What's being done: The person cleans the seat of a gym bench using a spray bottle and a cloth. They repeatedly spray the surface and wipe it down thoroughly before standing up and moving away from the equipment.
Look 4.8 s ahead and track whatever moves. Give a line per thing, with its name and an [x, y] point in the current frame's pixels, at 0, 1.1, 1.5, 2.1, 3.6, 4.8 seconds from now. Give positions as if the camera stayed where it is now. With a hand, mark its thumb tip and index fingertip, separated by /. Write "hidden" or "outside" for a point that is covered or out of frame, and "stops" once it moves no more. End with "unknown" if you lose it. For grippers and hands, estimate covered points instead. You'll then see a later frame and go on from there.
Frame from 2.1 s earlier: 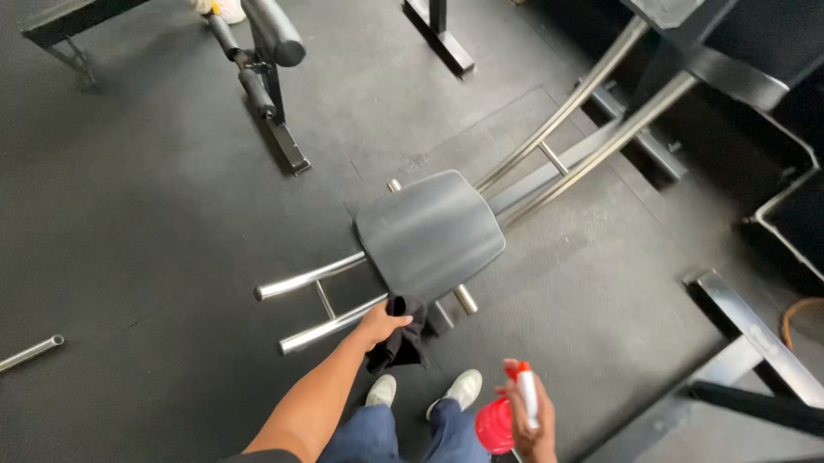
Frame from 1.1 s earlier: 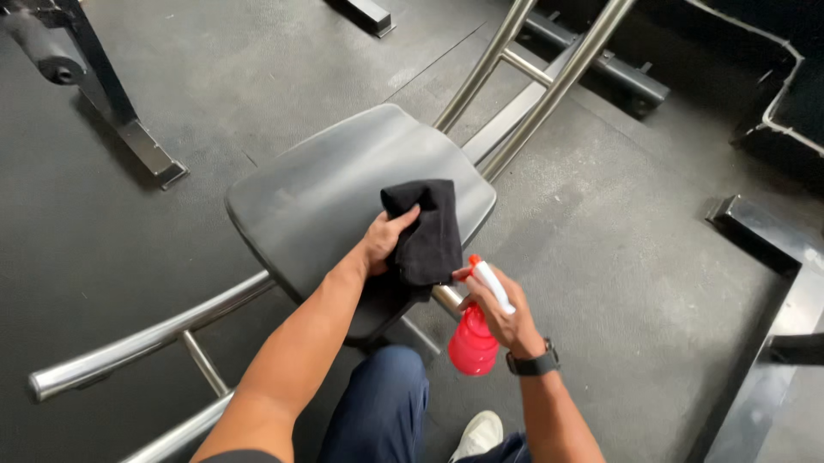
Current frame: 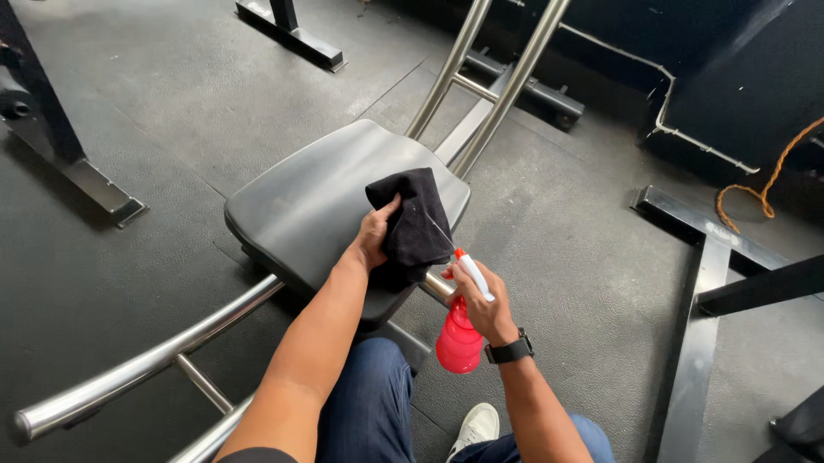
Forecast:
black cloth: [415, 221] [309, 176] [328, 173] [346, 145] [354, 142] [293, 247]
red spray bottle with white head: [462, 324] [416, 351] stops
left hand: [408, 193]/[411, 201] [330, 191]/[326, 167] [346, 180]/[343, 169] [371, 155]/[368, 135] [382, 149]/[377, 132] [294, 274]/[311, 242]
right hand: [455, 271]/[446, 273] [397, 323]/[393, 292] [394, 323]/[393, 292] [395, 320]/[391, 292] [402, 319]/[394, 291] [390, 327]/[386, 297]

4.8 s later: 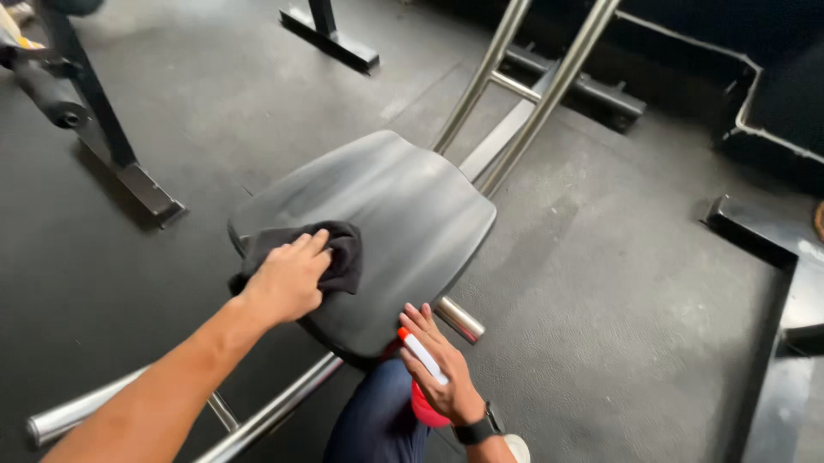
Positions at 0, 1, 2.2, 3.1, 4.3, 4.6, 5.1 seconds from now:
black cloth: [309, 257] [417, 218] [417, 268] [399, 301] [478, 211] [445, 247] [458, 242]
red spray bottle with white head: [427, 383] [437, 383] [554, 383] [531, 408] [510, 387] [479, 382] [491, 367]
left hand: [309, 286]/[329, 252] [424, 235]/[443, 216] [428, 289]/[436, 250] [392, 315]/[409, 294] [497, 232]/[497, 200] [467, 269]/[457, 243] [481, 260]/[470, 236]
right hand: [404, 353]/[402, 318] [412, 348]/[409, 316] [534, 336]/[536, 340] [497, 351]/[507, 351] [486, 355]/[488, 331] [466, 344]/[481, 341] [464, 341]/[481, 341]

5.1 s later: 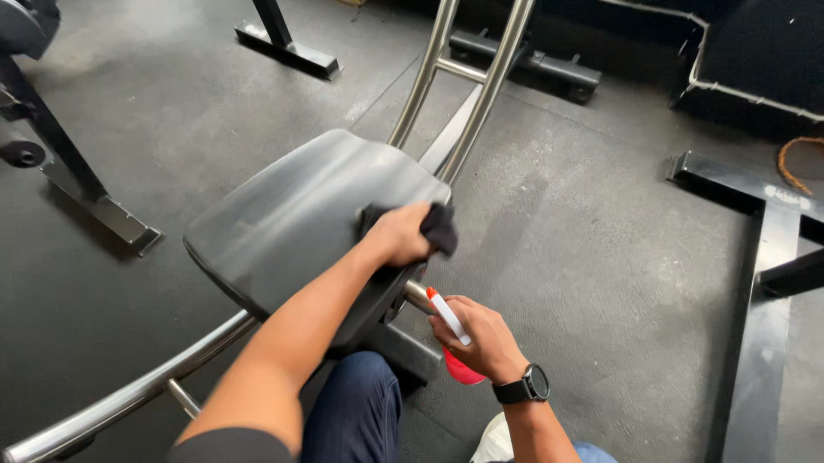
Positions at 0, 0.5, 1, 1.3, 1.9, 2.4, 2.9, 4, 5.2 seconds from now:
black cloth: [415, 230] [368, 275] [412, 178] [357, 238] [399, 178] [291, 266] [350, 196] [250, 252] [304, 157]
red spray bottle with white head: [457, 346] [430, 335] [422, 325] [428, 333] [420, 340] [415, 344] [422, 340] stops
left hand: [438, 245]/[426, 223] [388, 283]/[386, 253] [431, 188]/[427, 175] [363, 251]/[370, 221] [416, 187]/[417, 172] [307, 283]/[306, 254] [373, 199]/[362, 192] [265, 260]/[274, 249] [327, 161]/[325, 142]
right hand: [428, 324]/[446, 323] [409, 320]/[425, 318] [398, 309]/[407, 304] [396, 306]/[393, 292] [383, 313]/[383, 304] [380, 328]/[380, 322] [386, 315]/[378, 292] [387, 330]/[381, 324] [384, 321]/[383, 317]

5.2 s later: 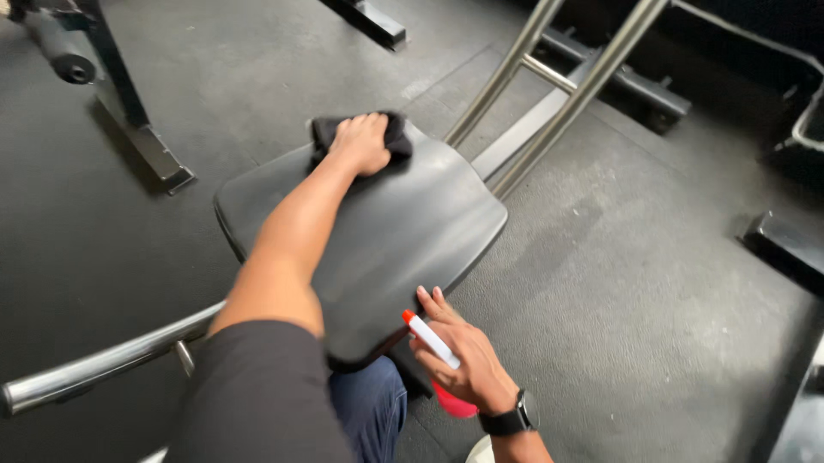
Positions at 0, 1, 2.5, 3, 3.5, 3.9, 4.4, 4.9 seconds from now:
black cloth: [360, 140] [264, 210] [255, 230] [327, 159] [319, 152] [439, 151] [440, 145] [456, 170]
red spray bottle with white head: [448, 374] [451, 371] [441, 379] [453, 360] [449, 356] [449, 361] [453, 364] [445, 367]
left hand: [384, 150]/[385, 128] [271, 227]/[238, 194] [274, 235]/[258, 214] [349, 170]/[342, 145] [347, 163]/[332, 138] [453, 163]/[458, 149] [444, 159]/[451, 145] [461, 182]/[474, 164]
right hand: [416, 348]/[415, 341] [424, 340]/[422, 333] [413, 350]/[407, 338] [423, 338]/[438, 346] [424, 331]/[438, 344] [431, 333]/[419, 328] [432, 335]/[421, 326] [424, 340]/[425, 355]

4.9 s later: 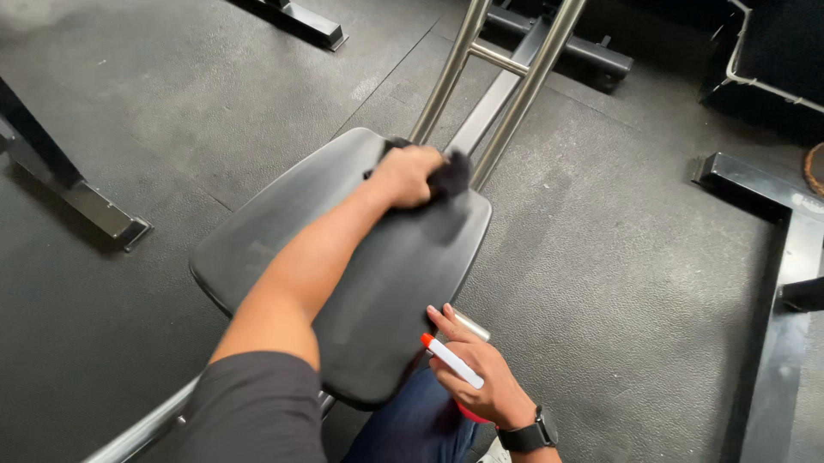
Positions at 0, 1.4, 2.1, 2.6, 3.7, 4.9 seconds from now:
black cloth: [429, 176] [444, 216] [448, 233] [403, 179] [300, 203] [437, 266]
red spray bottle with white head: [463, 385] [458, 395] [504, 377] [518, 381] [560, 368] [556, 408]
left hand: [437, 188]/[445, 167] [455, 232]/[457, 220] [453, 258]/[472, 222] [421, 188]/[422, 174] [314, 221]/[294, 202] [437, 288]/[457, 250]
right hand: [437, 363]/[441, 377] [434, 383]/[422, 372] [491, 343]/[493, 352] [507, 349]/[511, 346] [551, 340]/[565, 353] [557, 379]/[562, 387]

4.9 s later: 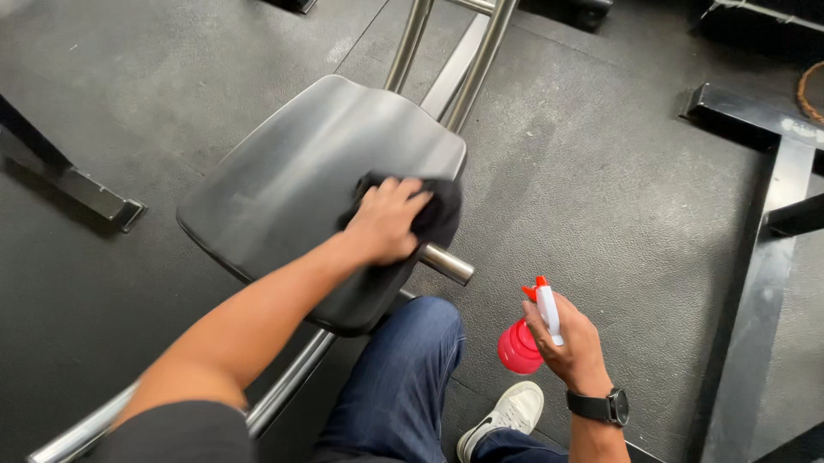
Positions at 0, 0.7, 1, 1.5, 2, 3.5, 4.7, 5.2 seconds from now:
black cloth: [409, 212] [449, 167] [371, 292] [448, 167] [416, 205] [238, 252] [206, 207] [335, 93]
red spray bottle with white head: [527, 334] [519, 327] [551, 347] [514, 344] [543, 325] [483, 335] [411, 334] [430, 340]
left hand: [411, 234]/[428, 195] [456, 191]/[470, 160] [354, 324]/[388, 280] [457, 187]/[465, 152] [435, 228]/[432, 185] [246, 277]/[221, 259] [220, 222]/[208, 200] [359, 100]/[351, 83]
right hand: [527, 307]/[533, 316] [521, 303]/[530, 302] [543, 321]/[550, 330] [520, 313]/[531, 325] [524, 306]/[533, 308] [480, 305]/[480, 268] [390, 332]/[380, 289] [401, 300]/[394, 265]

